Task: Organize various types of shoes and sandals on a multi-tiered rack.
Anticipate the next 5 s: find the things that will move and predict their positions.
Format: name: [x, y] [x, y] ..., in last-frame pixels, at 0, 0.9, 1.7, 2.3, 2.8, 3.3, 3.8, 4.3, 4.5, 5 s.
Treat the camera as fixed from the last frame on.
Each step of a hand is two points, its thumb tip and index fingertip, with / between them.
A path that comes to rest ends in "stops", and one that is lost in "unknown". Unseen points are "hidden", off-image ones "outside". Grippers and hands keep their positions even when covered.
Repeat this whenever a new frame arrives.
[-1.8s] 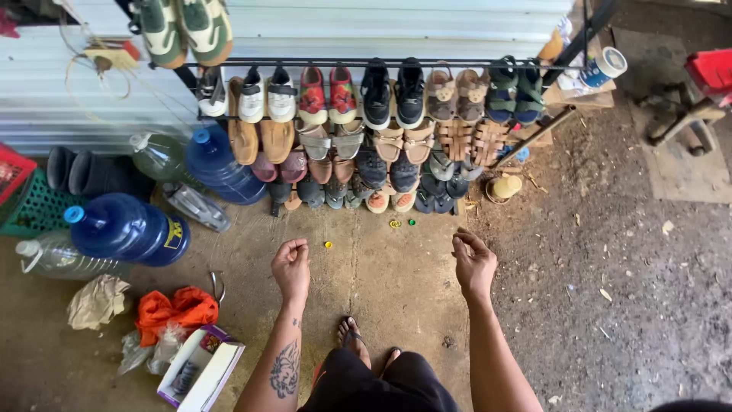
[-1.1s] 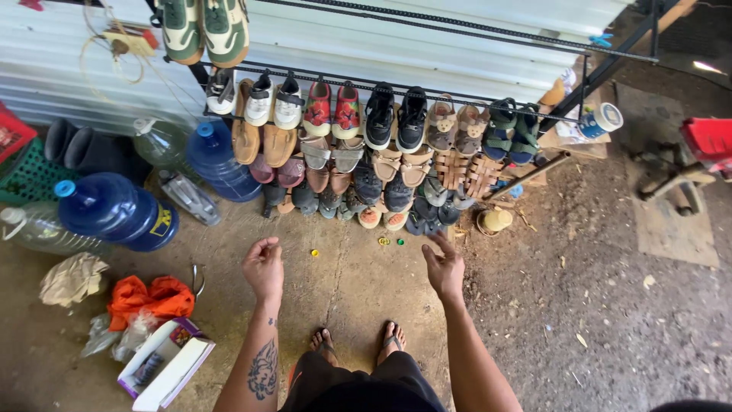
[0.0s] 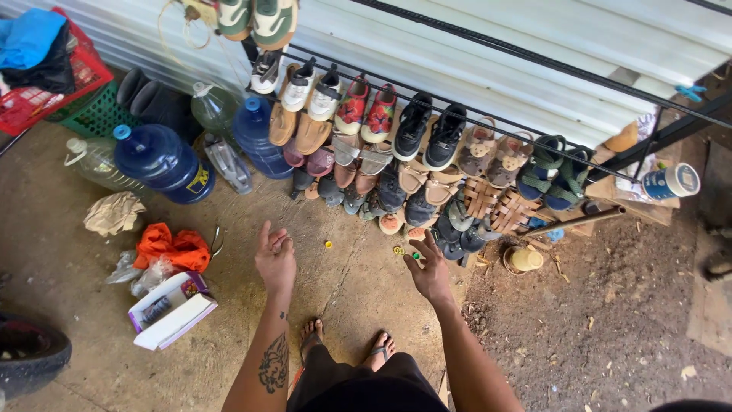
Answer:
left hand: [289, 240]/[269, 222] [358, 259]/[351, 222] [347, 261]/[343, 246] [314, 229]/[288, 198] [284, 197]/[255, 164] [284, 152]/[270, 129] [283, 111]/[281, 113] [321, 127]/[323, 127] [320, 139]/[324, 133] [309, 175]/[309, 170]
right hand: [405, 256]/[410, 239] [431, 275]/[439, 264] [413, 280]/[422, 267] [380, 266]/[400, 254] [341, 243]/[364, 224] [343, 177]/[364, 150] [382, 138]/[405, 112] [476, 187]/[487, 179] [492, 198]/[500, 191] [465, 214]/[471, 207]

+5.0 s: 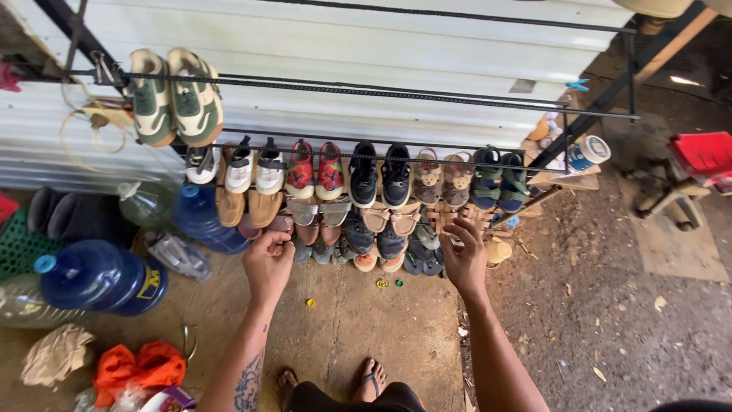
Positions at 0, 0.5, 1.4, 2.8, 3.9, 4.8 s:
left hand: [288, 241]/[287, 237] [259, 265]/[262, 257] [297, 243]/[296, 241] [343, 264]/[332, 250] [350, 274]/[338, 259] [316, 291]/[300, 276]
right hand: [443, 234]/[445, 226] [405, 253]/[408, 246] [354, 266]/[358, 253] [374, 255]/[398, 244] [414, 247]/[423, 247] [409, 264]/[416, 261]

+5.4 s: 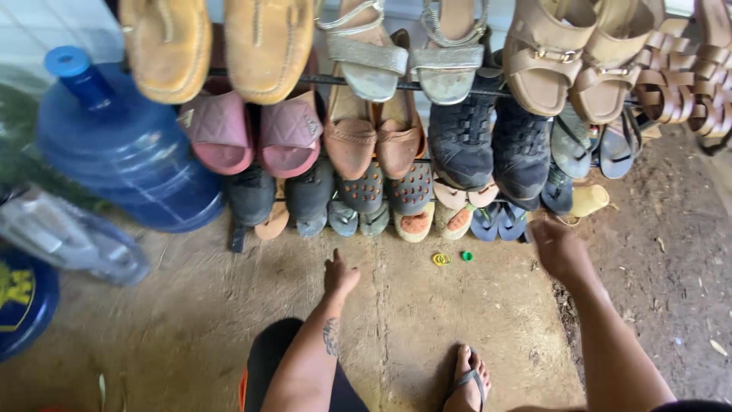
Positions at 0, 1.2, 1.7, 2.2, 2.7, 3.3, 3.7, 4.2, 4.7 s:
pair of fuzzy slippers with orange patches: [433, 222] [433, 222] [450, 225] [427, 266] [398, 326] [384, 325] [383, 327] [378, 318] [376, 303]
pair of gray-green flip-flops: [595, 143] [595, 143] [595, 143] [595, 143] [605, 127] [650, 158] [536, 297] [446, 223] [430, 219]
left hand: [357, 267]/[332, 244] [456, 219]/[458, 202] [445, 211]/[453, 194] [429, 271]/[441, 261] [397, 333]/[408, 326] [380, 328]/[398, 318] [381, 330]/[394, 318] [382, 326]/[391, 312] [379, 308]/[387, 296]
right hand: [532, 228]/[535, 229] [501, 281]/[502, 267] [544, 240]/[540, 234] [647, 140]/[667, 138] [615, 135]/[615, 131] [693, 182]/[685, 188] [564, 304]/[564, 307] [453, 215]/[455, 215] [435, 203]/[436, 199]

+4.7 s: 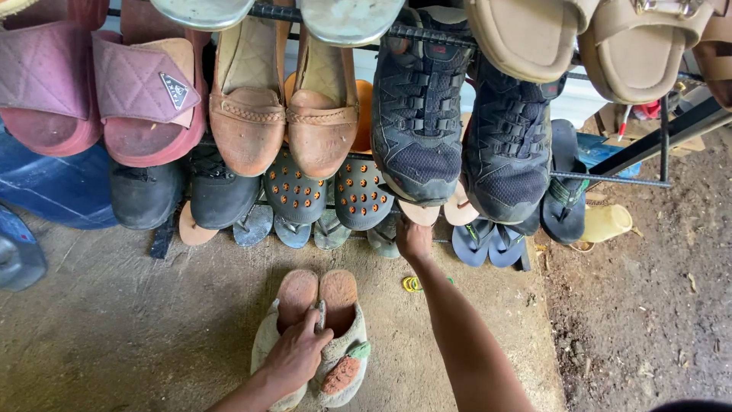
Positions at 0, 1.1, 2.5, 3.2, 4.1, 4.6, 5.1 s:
pair of fuzzy slippers with orange patches: [313, 339] [315, 331] [319, 332] [332, 346] [324, 351] [341, 335] [436, 322]
left hand: [314, 347]/[327, 331] [317, 342]/[327, 324] [318, 344]/[331, 328] [327, 353]/[345, 341] [316, 358]/[332, 345] [330, 371]/[341, 360] [447, 383]/[459, 371]
right hand: [399, 217]/[402, 212] [365, 234]/[374, 225] [400, 235]/[415, 211] [468, 285]/[480, 294] [425, 214]/[441, 179] [437, 279]/[440, 255] [495, 400]/[486, 353]

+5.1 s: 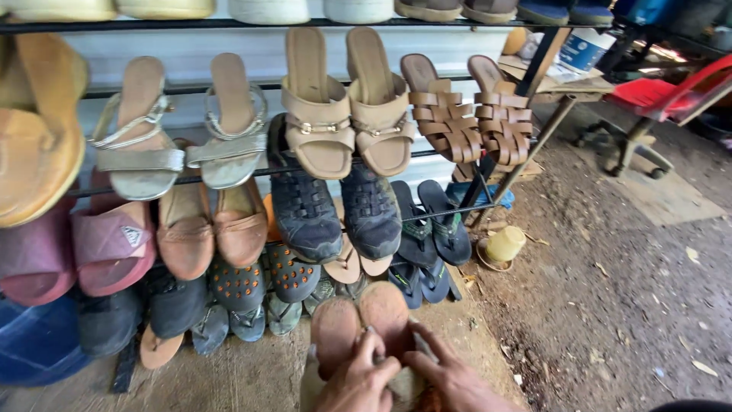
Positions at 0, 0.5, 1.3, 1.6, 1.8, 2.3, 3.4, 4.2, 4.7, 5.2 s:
pair of fuzzy slippers with orange patches: [364, 347] [488, 271] [455, 202] [463, 198] [457, 196] [448, 189] stops
pair of beige flip-flops: [357, 262] [357, 262] [357, 262] [357, 262] [357, 262] [357, 262] [357, 262] [340, 273] [354, 276] [387, 357]
left hand: [383, 392]/[388, 378] [500, 280]/[509, 269] [467, 175]/[459, 173] [475, 249]/[476, 169] [440, 240]/[452, 182] [456, 325]/[456, 303] outside outside outside [330, 405]/[319, 376]
right hand: [425, 392]/[406, 356] [531, 298]/[540, 269] [481, 185]/[486, 168] [478, 219]/[521, 173] [469, 220]/[510, 182] [487, 241]/[492, 237] [407, 286]/[422, 301] [343, 281]/[342, 249] [357, 284]/[359, 274] [391, 406]/[395, 389]

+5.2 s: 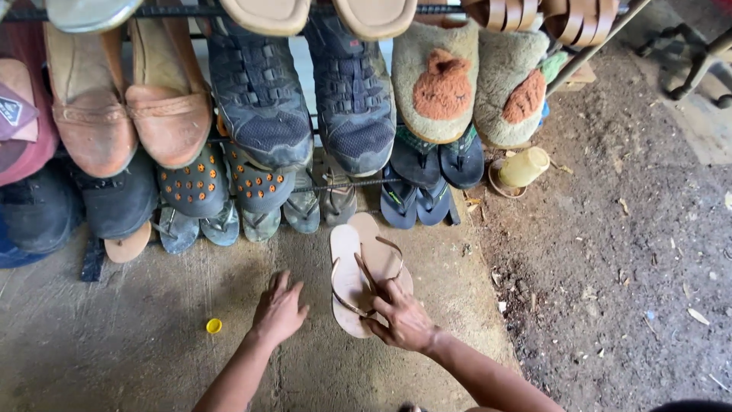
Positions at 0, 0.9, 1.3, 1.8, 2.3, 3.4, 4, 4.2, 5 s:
pair of beige flip-flops: [368, 275] [378, 309] stops
navy flip-flop with green strap logo: [398, 203] [398, 203] [398, 203] [401, 201] [393, 204] [342, 207] [331, 177] [333, 181] [324, 182]
left hand: [306, 309]/[298, 281] [357, 324]/[355, 318] [359, 333]/[360, 313] [341, 321]/[336, 301] [386, 256]/[380, 228] [356, 228]/[333, 209] [341, 180]/[316, 138] [340, 182]/[313, 143] [290, 196]/[282, 174]
right hand: [366, 321]/[373, 305] [395, 337]/[395, 319] [407, 227]/[412, 203] [401, 207]/[420, 175] [400, 205]/[399, 202] [397, 251]/[401, 242] [402, 251]/[405, 244] stops

